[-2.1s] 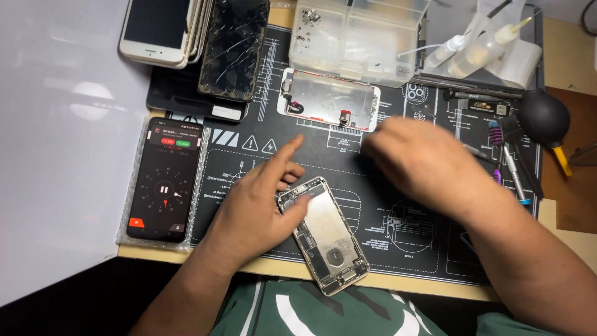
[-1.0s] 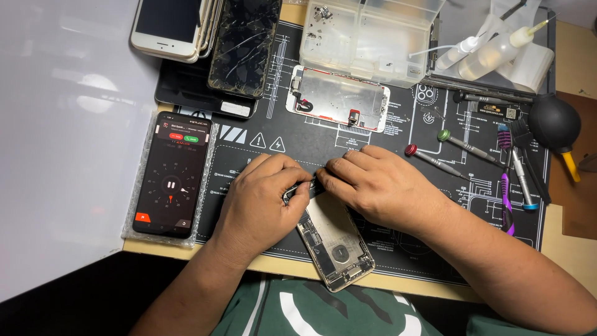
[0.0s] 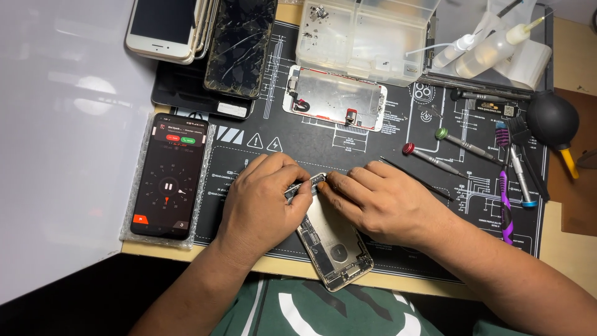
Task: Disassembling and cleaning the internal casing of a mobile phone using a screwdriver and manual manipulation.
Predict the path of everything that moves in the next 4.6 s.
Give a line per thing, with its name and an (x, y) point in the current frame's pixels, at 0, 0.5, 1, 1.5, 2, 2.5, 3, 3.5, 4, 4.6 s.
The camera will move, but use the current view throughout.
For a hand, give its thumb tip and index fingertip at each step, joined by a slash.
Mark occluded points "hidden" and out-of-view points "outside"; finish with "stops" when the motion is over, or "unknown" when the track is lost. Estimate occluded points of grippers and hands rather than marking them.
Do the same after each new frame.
red-capped silver screwdriver: (435, 161) (435, 161) (435, 161) (435, 161) (435, 161) (435, 161) (435, 161) (436, 157) (469, 106) (491, 103)
right hand: (336, 197)/(328, 190) (328, 193)/(326, 188) (339, 198)/(323, 184) (346, 193)/(330, 180) (336, 200)/(327, 189) (338, 202)/(324, 185) (389, 190)/(366, 163) (442, 167)/(461, 170) (446, 108)/(445, 101) (464, 103)/(468, 104)

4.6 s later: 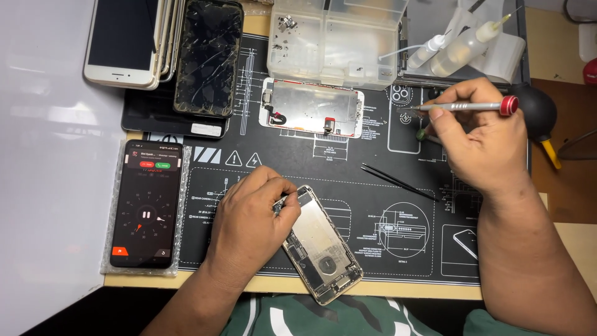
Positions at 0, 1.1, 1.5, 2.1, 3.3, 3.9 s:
red-capped silver screwdriver: (463, 106) (434, 120) (434, 134) (366, 174) (347, 179) (350, 179)
left hand: (286, 196)/(289, 196) (284, 195)/(288, 199) (288, 195)/(289, 196) (289, 196)/(288, 197) (289, 196)/(289, 196) (298, 201)/(295, 190)
right hand: (437, 106)/(442, 107) (412, 126)/(417, 123) (406, 137)/(404, 130) (350, 175)/(348, 176) (332, 180)/(337, 190) (335, 179)/(339, 189)

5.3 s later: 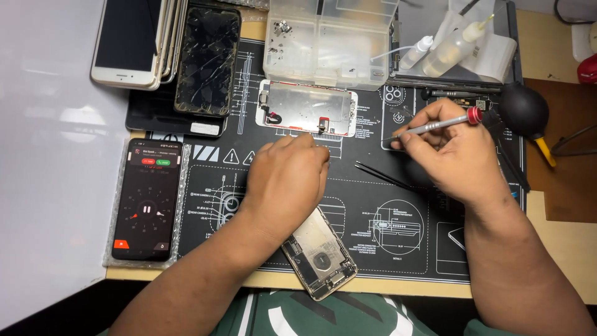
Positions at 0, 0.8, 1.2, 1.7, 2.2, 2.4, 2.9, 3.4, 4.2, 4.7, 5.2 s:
red-capped silver screwdriver: (435, 126) (452, 114) (451, 110) (450, 106) (417, 122) (417, 121) (419, 120) (399, 139) (362, 156) stops
left hand: (320, 163)/(318, 169) (313, 158)/(314, 153) (308, 154)/(301, 150) (308, 157)/(299, 153) (304, 157)/(298, 153) (304, 156)/(298, 152) (304, 157)/(298, 151) (267, 137)/(276, 132) (281, 177)/(284, 184) (278, 178)/(282, 181) (297, 189)/(300, 173)
right hand: (405, 134)/(414, 130) (425, 114)/(426, 111) (433, 112)/(431, 108) (434, 108)/(431, 103) (401, 124)/(397, 116) (402, 123)/(398, 115) (404, 120)/(400, 112) (379, 144)/(374, 138) (346, 161)/(343, 158) (342, 163)/(339, 160) (348, 156)/(342, 153)

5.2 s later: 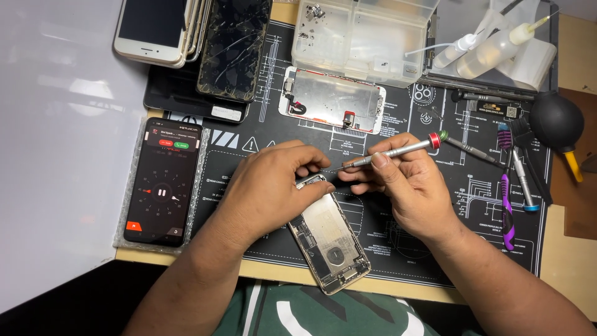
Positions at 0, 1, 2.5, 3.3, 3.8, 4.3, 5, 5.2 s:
opened phone casing: (326, 234) (326, 235) (326, 235) (326, 235) (326, 235) (330, 235) (312, 223) (309, 212)
red-capped silver screwdriver: (391, 154) (408, 147) (423, 129) (456, 104) (425, 141) hidden hidden hidden
left hand: (321, 185)/(325, 168) (307, 154)/(311, 154) (295, 144)/(301, 137) (295, 145)/(301, 137) (309, 171)/(321, 151) (308, 260)/(355, 192) (328, 252)/(311, 193) (330, 235)/(293, 189)
right hand: (378, 155)/(370, 151) (388, 150)/(385, 143) (400, 138)/(405, 131) (432, 105)/(435, 106) (421, 139)/(405, 146) outside outside/(461, 317) outside

